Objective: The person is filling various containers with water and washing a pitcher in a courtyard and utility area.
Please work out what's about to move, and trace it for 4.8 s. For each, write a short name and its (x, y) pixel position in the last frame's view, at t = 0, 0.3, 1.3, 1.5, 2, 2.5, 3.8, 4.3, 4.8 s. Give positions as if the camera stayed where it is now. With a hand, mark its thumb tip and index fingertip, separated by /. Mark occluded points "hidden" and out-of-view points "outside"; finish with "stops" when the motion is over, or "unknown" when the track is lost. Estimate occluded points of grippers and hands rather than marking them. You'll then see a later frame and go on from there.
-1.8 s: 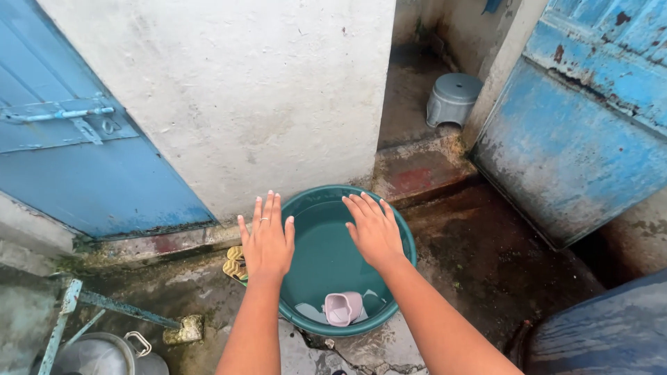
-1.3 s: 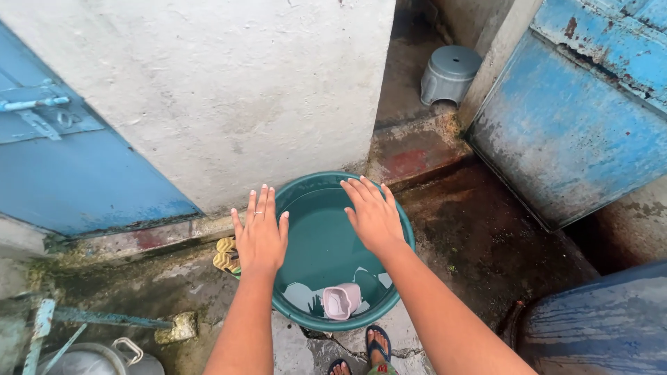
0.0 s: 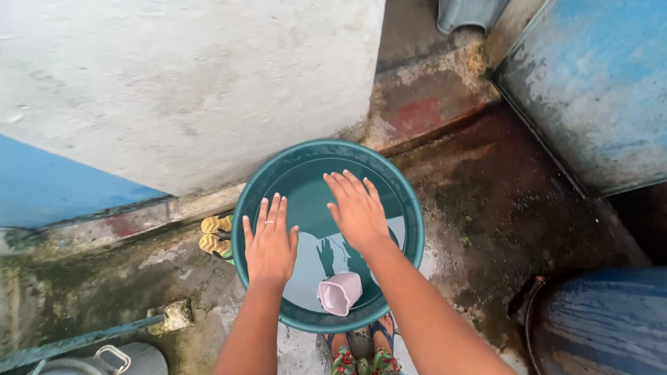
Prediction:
pink plastic pitcher: (340, 293) (340, 293) (345, 292) (343, 293) (341, 291) (328, 269) (374, 249) (466, 204) outside
left hand: (295, 230)/(282, 200) (308, 237)/(296, 212) (334, 290)/(340, 273) (337, 293)/(338, 280) (332, 302)/(337, 282) (312, 266)/(309, 258) (352, 258)/(348, 240) (419, 209)/(427, 194) (580, 108)/(603, 120)
right hand: (333, 205)/(328, 174) (328, 223)/(331, 190) (347, 293)/(348, 265) (347, 295)/(347, 272) (340, 306)/(340, 279) (347, 280)/(356, 271) (388, 255)/(391, 247) (492, 216)/(494, 193) outside

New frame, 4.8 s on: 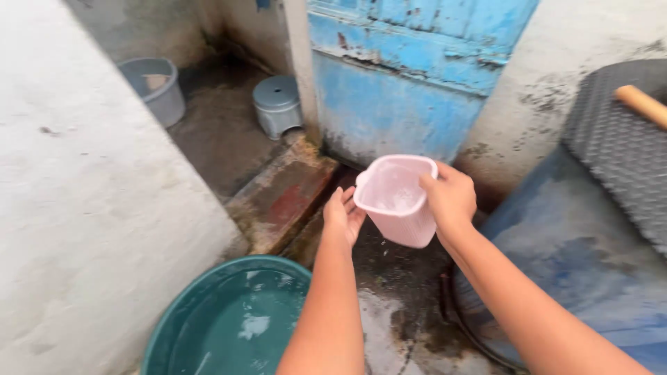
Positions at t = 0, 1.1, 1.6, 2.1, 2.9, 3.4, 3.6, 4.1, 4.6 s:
pink plastic pitcher: (398, 200) (441, 146) (436, 118) (400, 90) outside outside outside outside outside
left hand: (337, 190)/(356, 189) (384, 117)/(411, 138) (422, 99)/(438, 79) (376, 71)/(377, 58) outside outside outside outside outside
right hand: (425, 181)/(426, 163) (472, 123)/(482, 115) (466, 166)/(455, 165) (446, 126)/(442, 135) outside outside outside outside outside

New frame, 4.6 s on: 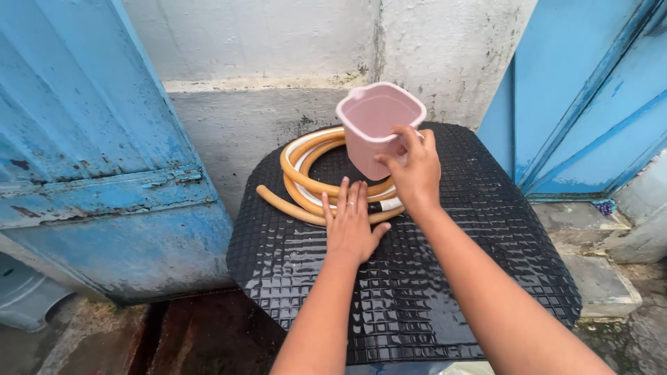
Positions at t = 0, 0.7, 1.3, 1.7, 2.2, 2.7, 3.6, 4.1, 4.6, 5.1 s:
pink plastic pitcher: (379, 129) (357, 138) stops
left hand: (389, 225)/(360, 183) (387, 239)/(359, 188) (385, 229)/(362, 189) (378, 221)/(360, 183) (351, 235)/(303, 218) (334, 237)/(307, 218) (317, 252)/(302, 227) (315, 254)/(302, 230) (361, 253)/(348, 225) (344, 256)/(324, 230)
right hand: (374, 161)/(389, 134) (382, 219)/(394, 190) (400, 244)/(406, 217) (436, 243)/(445, 216) (425, 237)/(435, 211) (357, 244)/(375, 219) (361, 251)/(367, 225) (348, 273)/(355, 238) (360, 272)/(367, 237) (352, 267)/(367, 231)

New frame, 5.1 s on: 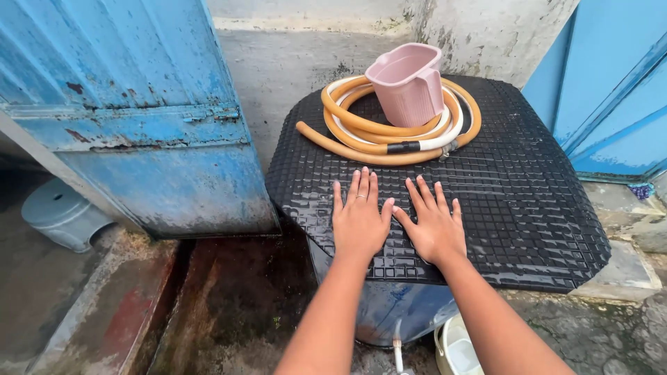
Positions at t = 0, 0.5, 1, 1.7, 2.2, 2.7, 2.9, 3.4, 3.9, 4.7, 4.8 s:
left hand: (387, 200)/(368, 175) (386, 209)/(368, 180) (392, 208)/(373, 179) (396, 189)/(379, 166) (379, 188)/(380, 170) (378, 188)/(379, 170) (376, 190)/(377, 173) (357, 202)/(354, 174) (371, 209)/(348, 179) (370, 204)/(348, 174) (371, 203)/(350, 173)
right hand: (393, 212)/(410, 181) (391, 220)/(410, 188) (397, 218)/(415, 189) (499, 194)/(515, 172) (423, 186)/(415, 165) (447, 194)/(460, 172) (400, 201)/(417, 173) (382, 214)/(388, 182) (374, 225)/(381, 192) (380, 228)/(384, 201) (383, 229)/(386, 203)

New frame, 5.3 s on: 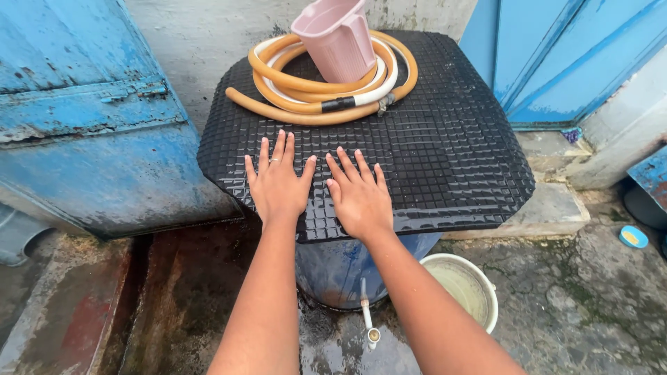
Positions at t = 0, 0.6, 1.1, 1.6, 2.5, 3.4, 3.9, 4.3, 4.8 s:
pink plastic pitcher: (336, 40) (336, 40) (336, 40) (320, 46) (341, 102) (116, 355) outside outside outside
left hand: (313, 159)/(287, 135) (327, 171)/(298, 146) (359, 153)/(322, 139) (357, 159)/(321, 142) (338, 198)/(319, 178) outside outside outside outside
right hand: (330, 182)/(330, 155) (346, 190)/(336, 164) (362, 151)/(358, 134) (337, 78)/(324, 29) (364, 162)/(361, 150) outside outside outside outside

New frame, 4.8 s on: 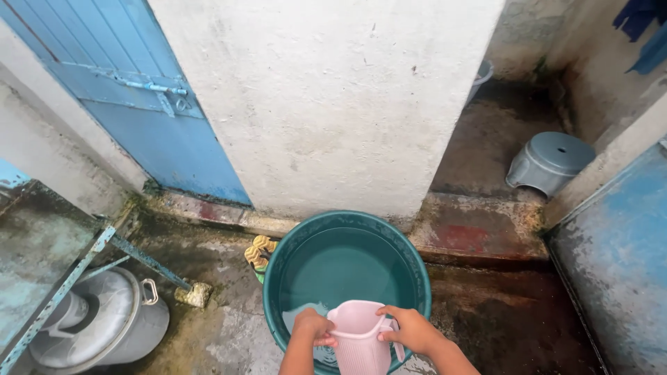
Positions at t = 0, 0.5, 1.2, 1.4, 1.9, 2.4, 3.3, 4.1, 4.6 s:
pink plastic pitcher: (362, 335) (369, 315) (373, 329) (370, 313) (340, 258) (340, 258) (340, 258) (340, 258) hidden
left hand: (334, 325)/(329, 331) (344, 315)/(340, 320) (339, 326)/(335, 323) (340, 316)/(338, 318) (334, 297)/(327, 292) (299, 272)/(287, 248) (5, 321)/outside outside (22, 287)/(0, 274)
right hand: (381, 341)/(378, 315) (400, 331)/(389, 313) (404, 336)/(394, 321) (403, 331)/(392, 317) (400, 309)/(388, 283) (358, 278)/(342, 253) (70, 308)/(25, 274) (34, 296)/outside (50, 291)/(13, 268)

